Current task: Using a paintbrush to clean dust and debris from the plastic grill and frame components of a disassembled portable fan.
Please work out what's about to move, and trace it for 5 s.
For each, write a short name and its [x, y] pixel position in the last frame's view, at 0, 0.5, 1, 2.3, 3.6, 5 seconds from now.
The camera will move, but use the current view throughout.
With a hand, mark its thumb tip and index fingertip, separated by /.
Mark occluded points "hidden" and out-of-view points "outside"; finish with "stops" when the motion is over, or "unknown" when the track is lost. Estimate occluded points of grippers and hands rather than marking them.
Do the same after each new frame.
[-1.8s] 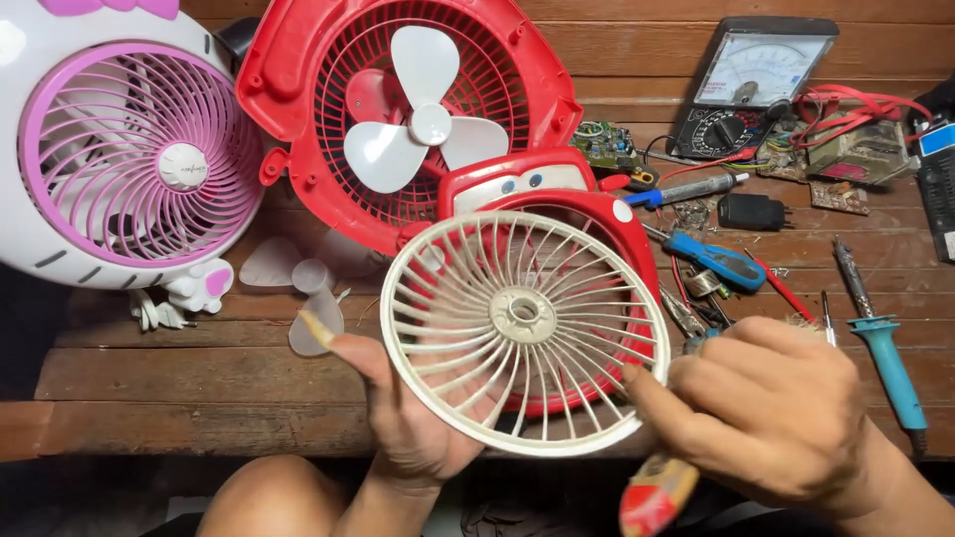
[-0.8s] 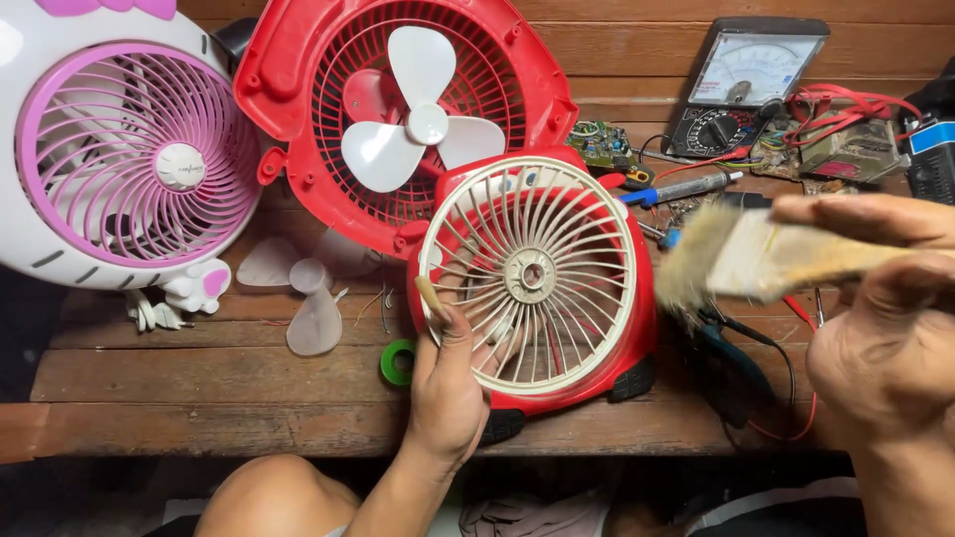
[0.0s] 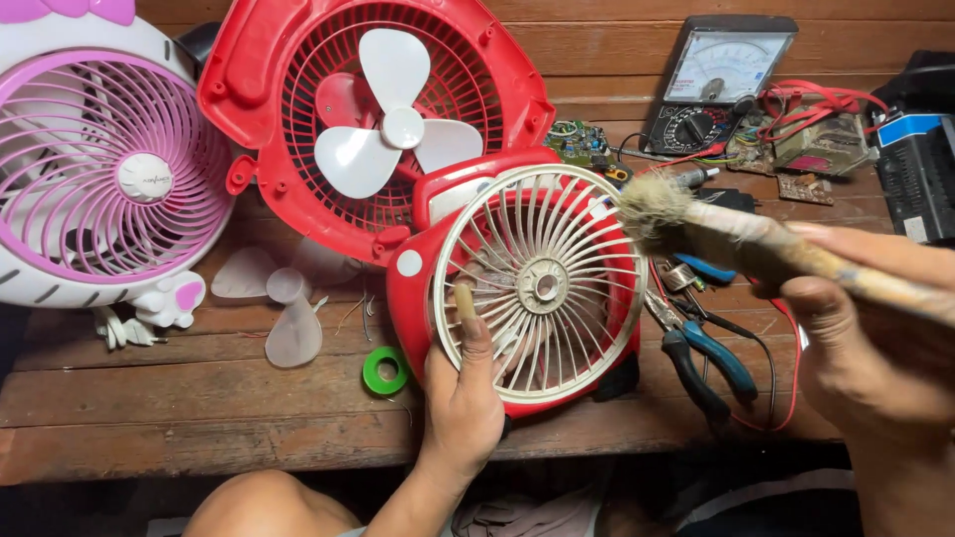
round white plastic fan grill: [542, 285] [517, 285] [517, 277] [515, 270] [504, 264] [534, 297]
wooden paintbrush with red-tipped handle: [791, 257] [651, 401] [641, 403] [642, 394] [701, 321] [691, 273]
left hand: [477, 322]/[463, 278] [452, 337]/[434, 297] [455, 323]/[458, 293] [450, 322]/[428, 291] [445, 326]/[430, 303] [470, 332]/[489, 329]
right hand: [789, 280]/[803, 232] [606, 394]/[617, 367] [596, 403]/[599, 377] [595, 379]/[605, 345] [670, 312]/[656, 299] [648, 263]/[648, 241]

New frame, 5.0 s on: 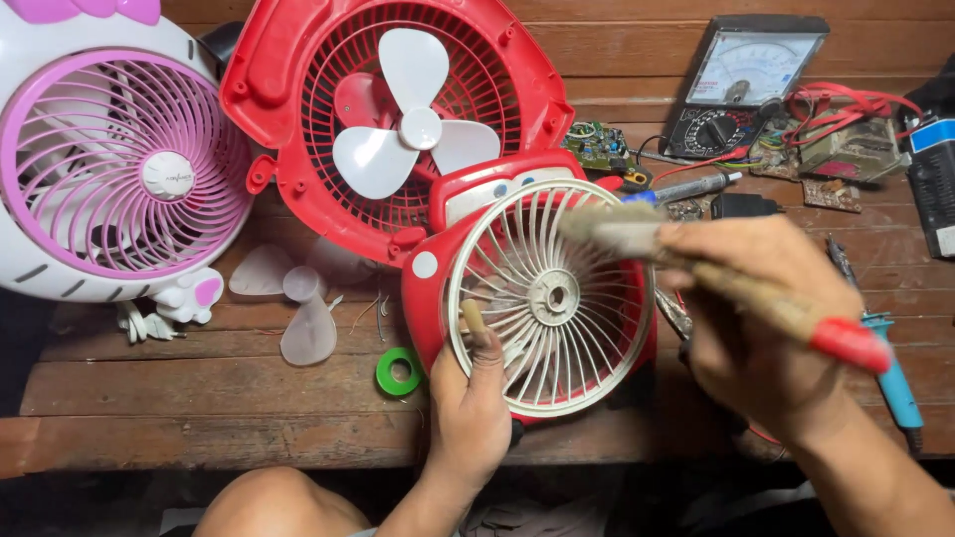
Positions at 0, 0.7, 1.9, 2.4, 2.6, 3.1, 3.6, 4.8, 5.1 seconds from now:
round white plastic fan grill: [551, 297] [565, 313] [572, 320] [568, 327] [576, 331] [561, 307] [528, 290] [535, 288] [541, 289]
wooden paintbrush with red-tipped handle: [716, 277] [716, 283] [743, 281] [678, 382] [746, 299] [807, 272] [682, 390] [669, 376] [699, 364]
left hand: [484, 331]/[504, 328] [494, 340]/[506, 306] [498, 345]/[513, 319] [497, 340]/[512, 326] [507, 340]/[524, 351] [479, 324]/[502, 338] [457, 326]/[468, 345] [469, 323]/[476, 360] [475, 319]/[474, 358]
right hand: [671, 266]/[672, 243] [666, 263]/[674, 246] [691, 260]/[697, 241] [628, 376]/[624, 336] [691, 276]/[702, 253] [788, 267]/[818, 239] [639, 370]/[647, 365] [629, 361]/[633, 347] [656, 343]/[656, 319]

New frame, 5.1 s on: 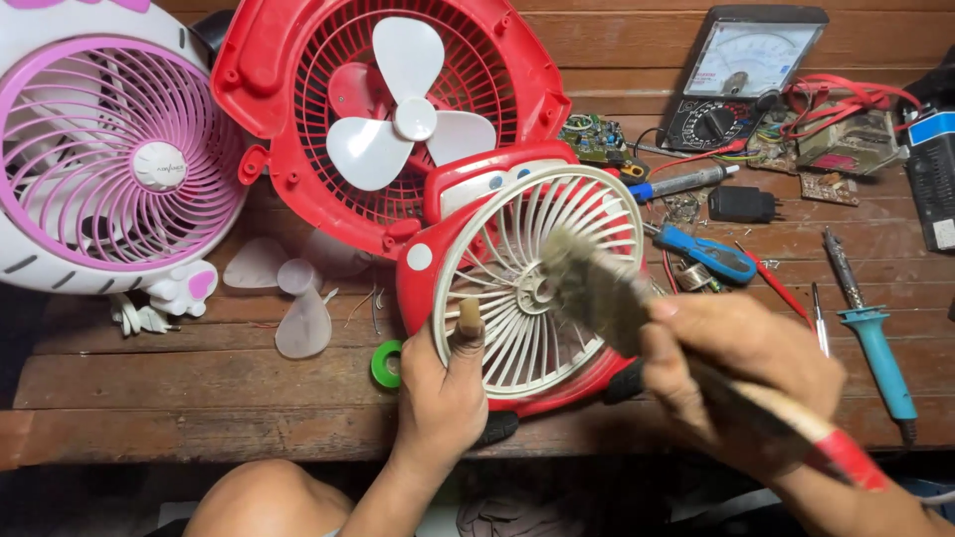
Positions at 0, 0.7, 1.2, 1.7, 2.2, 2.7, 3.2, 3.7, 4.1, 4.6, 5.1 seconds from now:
round white plastic fan grill: [537, 283] [518, 280] [540, 278] [513, 271] [510, 273] [514, 278] [521, 281] [520, 277] [492, 251] [524, 271] [581, 335]
wooden paintbrush with red-tipped handle: [694, 358] [675, 373] [730, 320] [656, 382] [847, 280] [757, 271] [636, 382] [641, 400] [826, 295] [696, 304] [739, 259]
left hand: [471, 314]/[470, 353] [450, 312]/[448, 346] [465, 301]/[476, 335] [433, 298]/[441, 336] [423, 295]/[442, 274] [441, 308]/[457, 331] [448, 307]/[463, 298] [442, 306]/[448, 352] [386, 290]/[415, 273] [404, 334]/[438, 272] [479, 303]/[485, 330]
right hand: [651, 337]/[652, 313] [634, 359]/[628, 352] [695, 294]/[702, 291] [615, 357]/[618, 352] [829, 254]/[861, 234] [711, 233]/[719, 223] [601, 366]/[601, 353] [591, 389]/[596, 364] [901, 222]/[843, 265] [630, 288]/[619, 303] [671, 251]/[690, 295]

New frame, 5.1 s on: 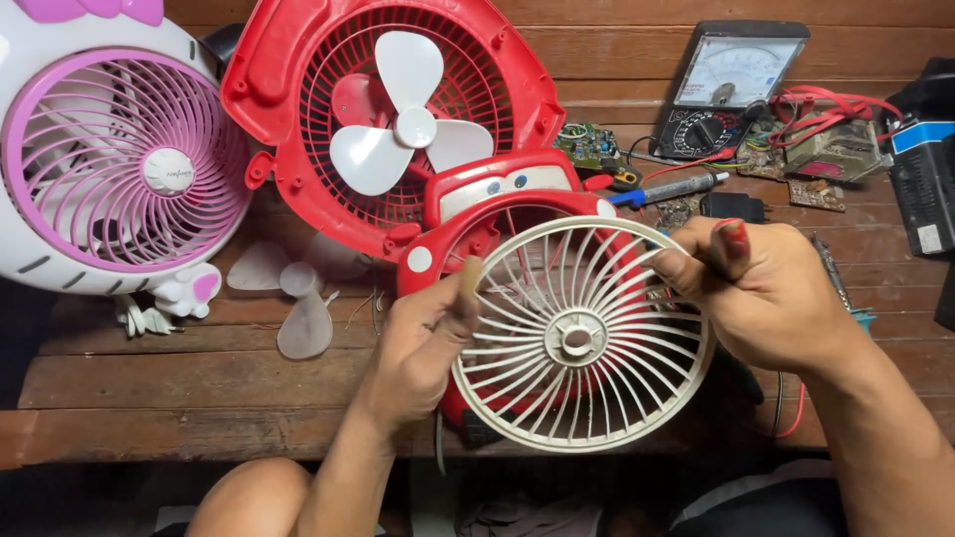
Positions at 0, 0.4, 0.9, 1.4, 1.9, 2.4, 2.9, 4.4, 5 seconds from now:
round white plastic fan grill: [576, 334] [509, 262] [491, 246] [488, 244] [485, 242] [484, 241] [485, 244] [529, 271] [526, 273]
wooden paintbrush with red-tipped handle: [728, 261] [798, 247] [742, 263] [628, 362] [678, 310] [715, 285] [669, 349] [694, 314] [585, 430]
left hand: [477, 302]/[484, 329] [438, 277]/[429, 233] [427, 282]/[419, 251] [428, 287]/[420, 259] [420, 287]/[411, 259] [424, 284]/[411, 260] [422, 280]/[430, 269] [449, 292]/[441, 255] [445, 297]/[434, 258]
right hand: [663, 253]/[682, 296] [789, 192]/[727, 190] [703, 240]/[712, 204] [591, 345]/[590, 334] [653, 285]/[649, 290] [694, 252]/[695, 250] [637, 333]/[633, 331] [661, 308]/[647, 280] [582, 452]/[545, 407]

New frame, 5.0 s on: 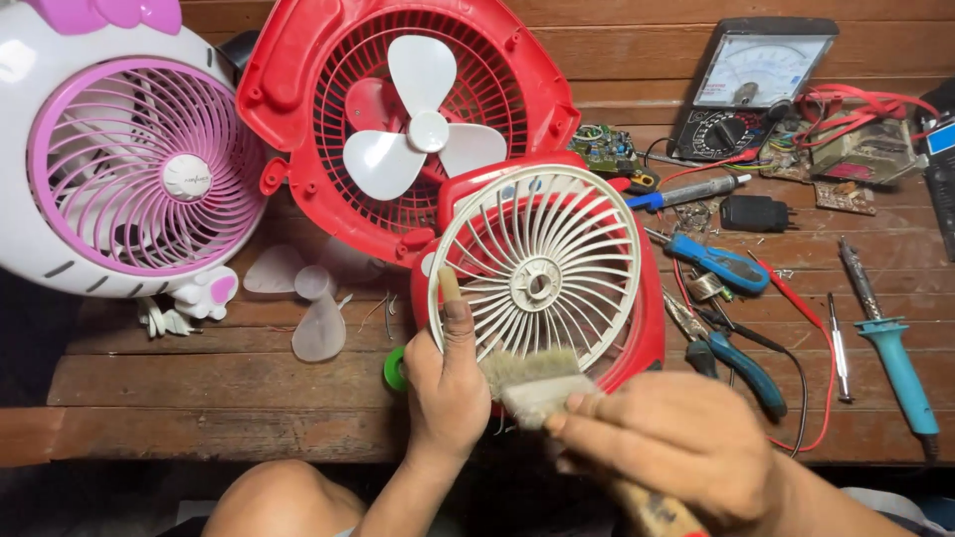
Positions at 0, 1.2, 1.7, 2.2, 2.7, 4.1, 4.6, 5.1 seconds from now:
round white plastic fan grill: [536, 280] [553, 273] [544, 270] [543, 274] [527, 275] [577, 308] [557, 279] [511, 258]
wooden paintbrush with red-tipped handle: [597, 447] [704, 343] [785, 289] [733, 311] [740, 295] [759, 344] [777, 297] [735, 298]
left hand: [454, 305]/[443, 264] [499, 348]/[502, 377] [459, 333]/[467, 373] [483, 328]/[483, 290] [464, 327]/[463, 287] [522, 321]/[529, 280] [480, 300]/[472, 353] [448, 323]/[460, 348]
right hand: [594, 470]/[555, 422] [652, 325]/[660, 302] [772, 271]/[797, 256] [688, 288]/[694, 277] [691, 275]/[700, 255] [688, 336]/[678, 322] [739, 302]/[748, 281] [691, 271]/[707, 273]

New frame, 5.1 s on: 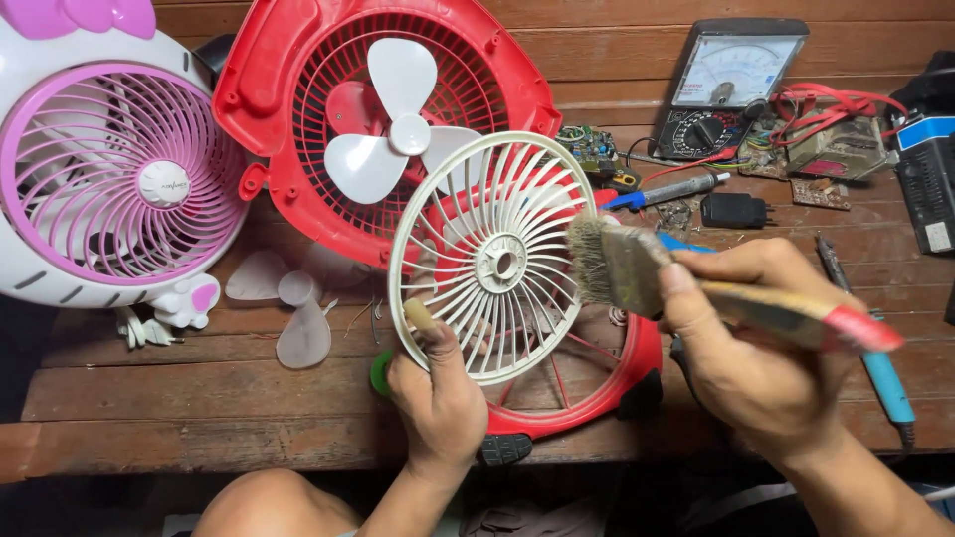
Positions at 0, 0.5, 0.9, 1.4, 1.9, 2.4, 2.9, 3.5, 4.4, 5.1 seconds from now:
round white plastic fan grill: [497, 260] [479, 261] [497, 260] [468, 247] [490, 242] [544, 314] [450, 249] [459, 253] [473, 260] [583, 382]
wooden paintbrush with red-tipped handle: [716, 295] [639, 358] [672, 348] [782, 317] [646, 307] [716, 270] [773, 238] [663, 342] [749, 309] [830, 212]
left hand: [435, 325]/[448, 350] [412, 326]/[458, 329] [437, 331]/[472, 339] [383, 316]/[408, 301] [423, 330]/[438, 269] [490, 315]/[496, 273] [394, 296]/[373, 262] [409, 313]/[388, 276] [424, 321]/[412, 294] [569, 409]/[588, 399]
right hand: [674, 269]/[689, 271] [601, 337]/[609, 342] [639, 328]/[641, 341] [856, 278]/[790, 289] [599, 294]/[591, 286] [660, 249]/[663, 282] [781, 221]/[728, 199] [631, 340]/[628, 296] [741, 304]/[742, 264] outside/[892, 184]

